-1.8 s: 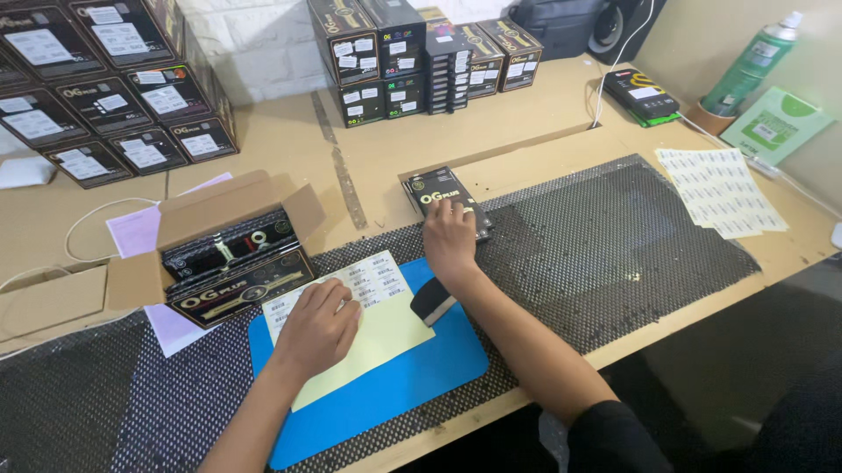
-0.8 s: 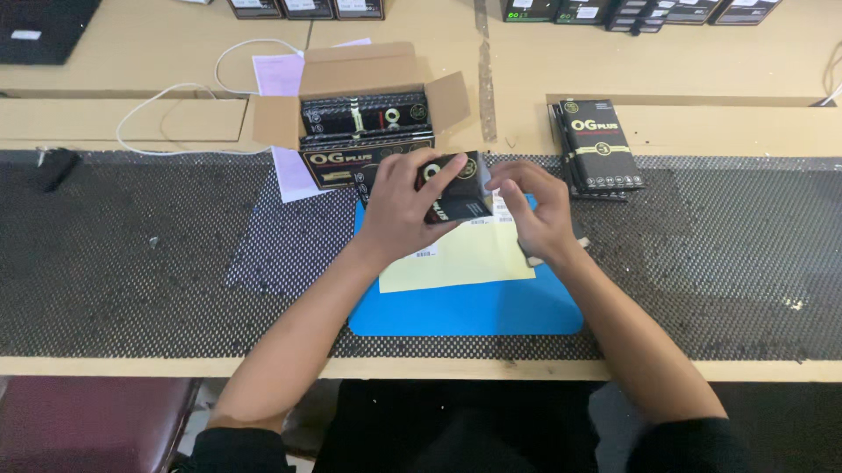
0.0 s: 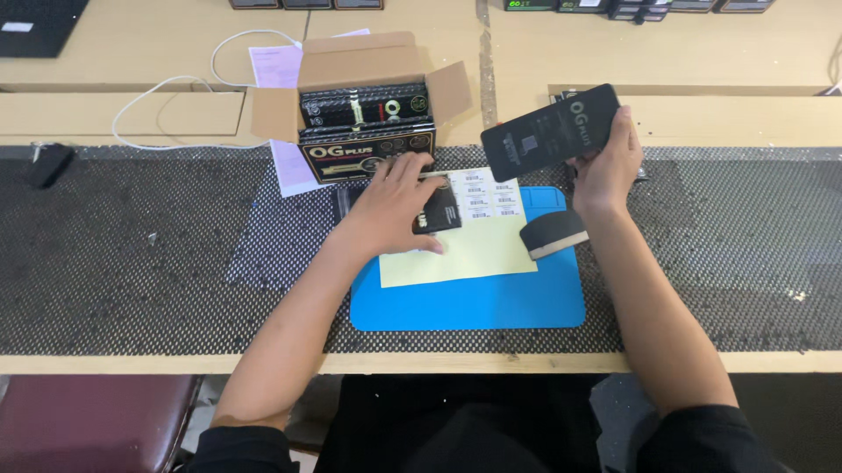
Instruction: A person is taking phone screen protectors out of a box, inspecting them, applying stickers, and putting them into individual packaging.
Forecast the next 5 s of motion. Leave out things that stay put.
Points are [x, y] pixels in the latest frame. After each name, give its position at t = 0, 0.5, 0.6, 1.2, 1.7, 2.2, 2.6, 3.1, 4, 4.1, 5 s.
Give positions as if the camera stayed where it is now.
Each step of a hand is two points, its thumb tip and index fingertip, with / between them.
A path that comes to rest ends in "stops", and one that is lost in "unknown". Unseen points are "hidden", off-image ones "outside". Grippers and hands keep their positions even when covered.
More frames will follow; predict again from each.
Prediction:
phone screen panel with printed film: [550, 133] [509, 191] [503, 186] [498, 194] [427, 139] [441, 131] [455, 139] [458, 142] [459, 145] [456, 144] [441, 140]
left hand: [441, 255]/[439, 184] [501, 256]/[503, 223] [493, 246]/[493, 218] [487, 256]/[484, 220] [455, 211]/[421, 170] [448, 220]/[412, 164] [461, 226]/[430, 167] [463, 224]/[436, 171] [466, 226]/[441, 176] [464, 222]/[439, 171] [455, 218]/[426, 170]
right hand: [627, 109]/[601, 122] [543, 128]/[543, 131] [543, 129]/[548, 122] [535, 138]/[535, 133] [514, 208]/[521, 204] [604, 148]/[606, 154] [606, 163]/[613, 157] [603, 165]/[607, 157] [598, 164]/[602, 159] [597, 166]/[602, 158] [583, 165]/[591, 164]

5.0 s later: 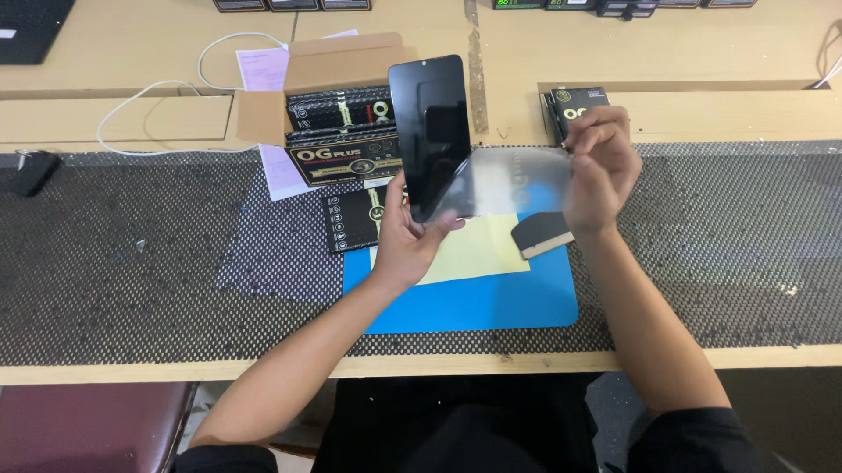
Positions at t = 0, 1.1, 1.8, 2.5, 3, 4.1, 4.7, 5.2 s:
phone screen panel with printed film: [433, 138] [436, 132] [473, 219] [451, 202] [446, 203] [450, 144] [447, 136] [448, 136]
left hand: [448, 217]/[418, 168] [445, 210]/[420, 169] [419, 200]/[441, 199] [393, 178]/[422, 178] [385, 175]/[415, 187] [403, 173]/[414, 152] [418, 210]/[406, 147] [421, 214]/[410, 154]
right hand: [576, 161]/[583, 161] [441, 286]/[447, 289] [534, 142]/[526, 140] [545, 154]/[545, 154] [540, 186]/[542, 184] [540, 133]/[542, 144] [549, 133]/[547, 135] [550, 148]/[550, 152]

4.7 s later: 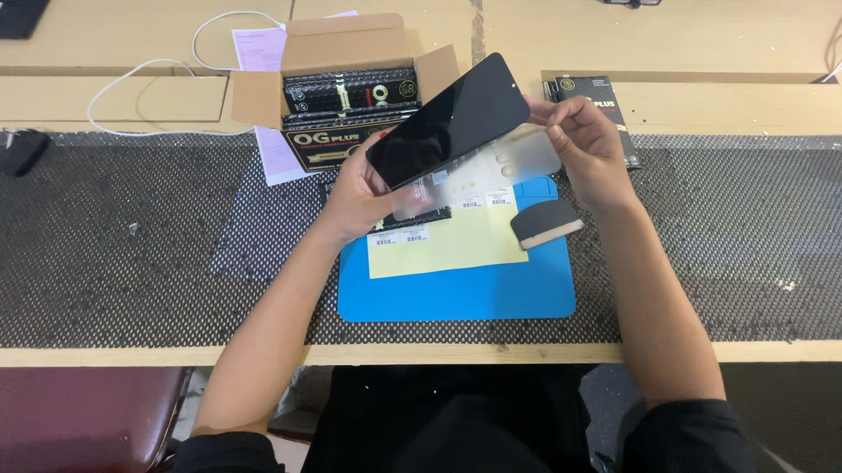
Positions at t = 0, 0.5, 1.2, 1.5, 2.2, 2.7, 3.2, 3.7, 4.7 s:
phone screen panel with printed film: [449, 124] [450, 124] [452, 127] [454, 127] [452, 127] [453, 130] [454, 139] [469, 138] [469, 226]
left hand: [417, 199]/[406, 135] [420, 203]/[410, 141] [423, 203]/[416, 159] [420, 199]/[412, 157] [412, 203]/[409, 163] [407, 202]/[404, 168] [429, 189]/[426, 158] [448, 196]/[438, 170] [419, 195]/[405, 203]
right hand: [552, 123]/[551, 125] [554, 138]/[553, 142] [553, 162]/[554, 159] [550, 170]/[554, 165] [552, 153]/[553, 149] [552, 140]/[553, 139] [552, 132]/[556, 136] [557, 113]/[545, 106] [505, 187]/[493, 193]

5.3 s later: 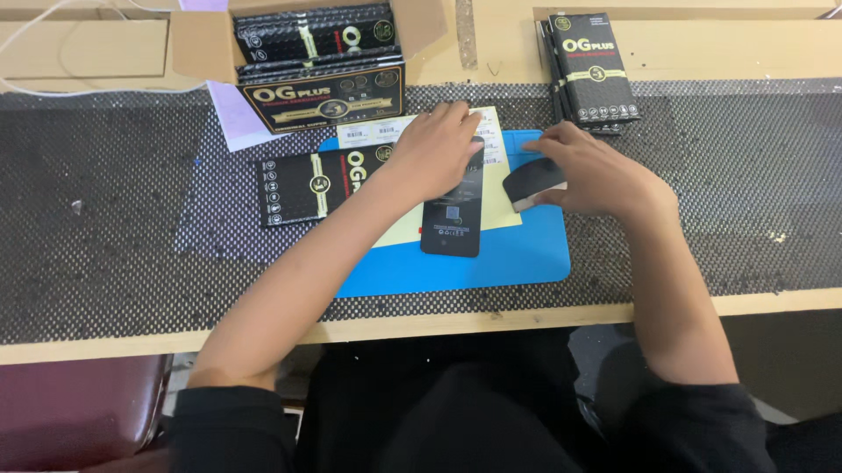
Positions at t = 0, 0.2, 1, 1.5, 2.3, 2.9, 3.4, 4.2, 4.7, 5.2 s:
black squeegee with felt edge: [535, 184] [544, 185] [458, 268] [459, 267] [458, 266] [439, 180] [454, 133] [468, 214] [479, 236] [477, 168]
left hand: [475, 144]/[477, 120] [472, 150]/[465, 134] [462, 152]/[451, 147] [467, 141]/[449, 144] [481, 141]/[451, 138] [465, 109]/[442, 118] [413, 126]/[408, 134] [427, 171]/[429, 154] stops
right hand: [535, 206]/[532, 153] [545, 203]/[545, 163] [481, 278]/[453, 265] [479, 282]/[454, 266] [479, 282]/[456, 265] [470, 188]/[447, 177] [468, 144]/[454, 134] [460, 225]/[457, 188] [474, 247]/[460, 225] [472, 178]/[465, 147]

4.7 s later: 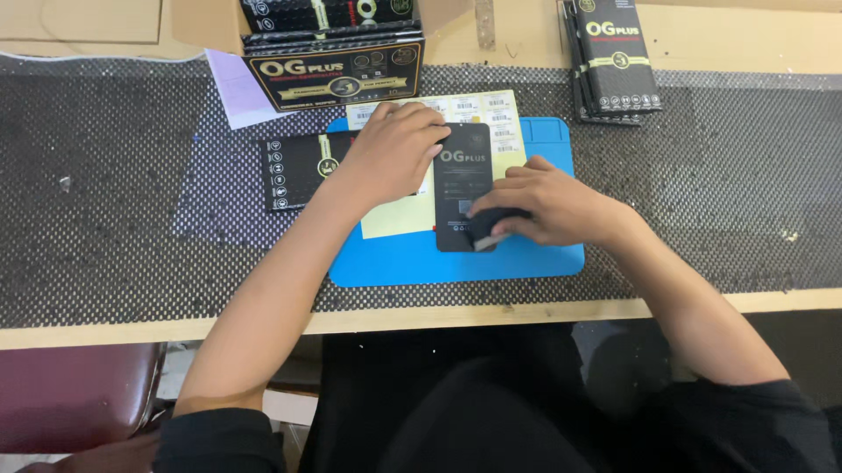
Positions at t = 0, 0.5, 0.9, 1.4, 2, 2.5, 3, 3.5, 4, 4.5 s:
phone screen panel with printed film: [463, 187] [461, 188] [460, 187] [460, 188] [438, 175] [440, 117] [522, 56] [523, 60] [512, 66] [527, 51]
black squeegee with felt edge: [496, 226] [494, 154] [515, 234] [550, 202] stops
left hand: [437, 148]/[444, 138] [436, 153]/[442, 138] [438, 157]/[444, 137] [453, 159]/[423, 164] [462, 138]/[428, 190] [423, 92]/[428, 74] [509, 184]/[512, 159] [500, 172]/[530, 175] [505, 184]/[512, 168] [508, 177]/[516, 180]
right hand: [488, 237]/[475, 214] [486, 165]/[480, 131] [501, 241]/[486, 226] [481, 156]/[490, 155] [507, 173]/[465, 119] [465, 185]/[459, 191] [536, 141]/[520, 143] [547, 133]/[525, 133] [531, 138]/[510, 142] [536, 128]/[519, 117]

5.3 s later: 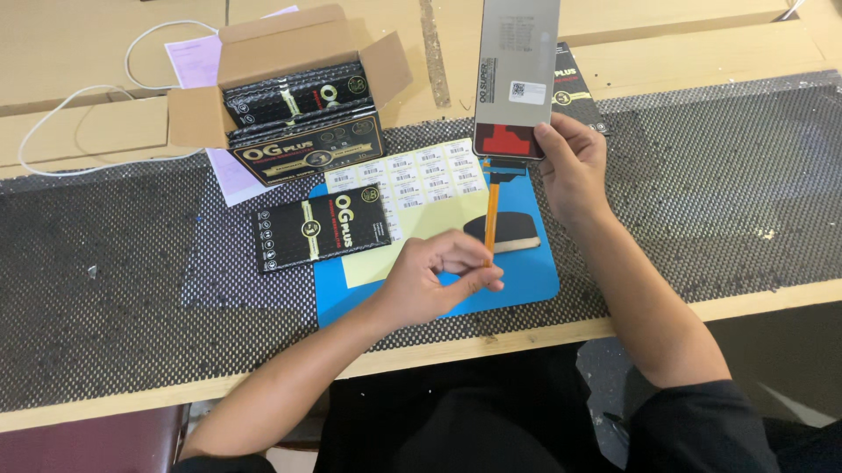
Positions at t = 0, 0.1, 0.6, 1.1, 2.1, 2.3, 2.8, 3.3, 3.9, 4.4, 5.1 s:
phone screen panel with printed film: [516, 76] [511, 79] [468, 115] [440, 155] [444, 219] [448, 216] [445, 189] [444, 188] [444, 187] [449, 227] [445, 225]
left hand: [497, 280]/[495, 263] [498, 287]/[498, 274] [486, 299]/[480, 275] [452, 223]/[457, 189] [446, 223]/[449, 216] [447, 218]/[451, 202] [390, 178]/[387, 186] [388, 180]/[386, 186] [392, 179]/[386, 200] [450, 236]/[438, 241] [457, 250]/[453, 251]
right hand: [537, 123]/[523, 110] [532, 123]/[517, 112] [487, 148]/[471, 142] [474, 171]/[459, 181] [454, 222]/[448, 214] [476, 217]/[470, 211] [516, 180]/[517, 184] [507, 171]/[509, 182] [504, 173]/[506, 182] [461, 191]/[463, 190] [448, 205]/[446, 210]

